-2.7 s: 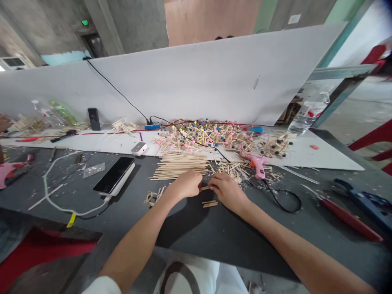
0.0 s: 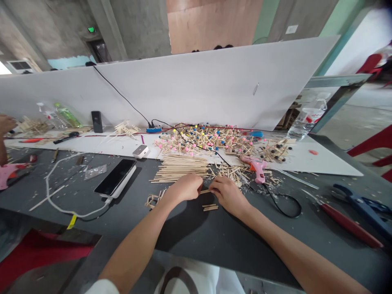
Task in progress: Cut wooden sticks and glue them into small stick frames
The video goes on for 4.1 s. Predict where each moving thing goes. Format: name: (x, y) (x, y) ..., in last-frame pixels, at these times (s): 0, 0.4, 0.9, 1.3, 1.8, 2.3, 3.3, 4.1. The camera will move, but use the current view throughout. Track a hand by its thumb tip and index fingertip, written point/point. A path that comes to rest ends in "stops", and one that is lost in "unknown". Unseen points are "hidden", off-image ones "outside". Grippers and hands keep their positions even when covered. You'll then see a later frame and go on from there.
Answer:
left hand: (195, 191)/(198, 194) (196, 191)/(199, 194) (205, 189)/(204, 192) (206, 189)/(205, 192) (201, 190)/(204, 193) stops

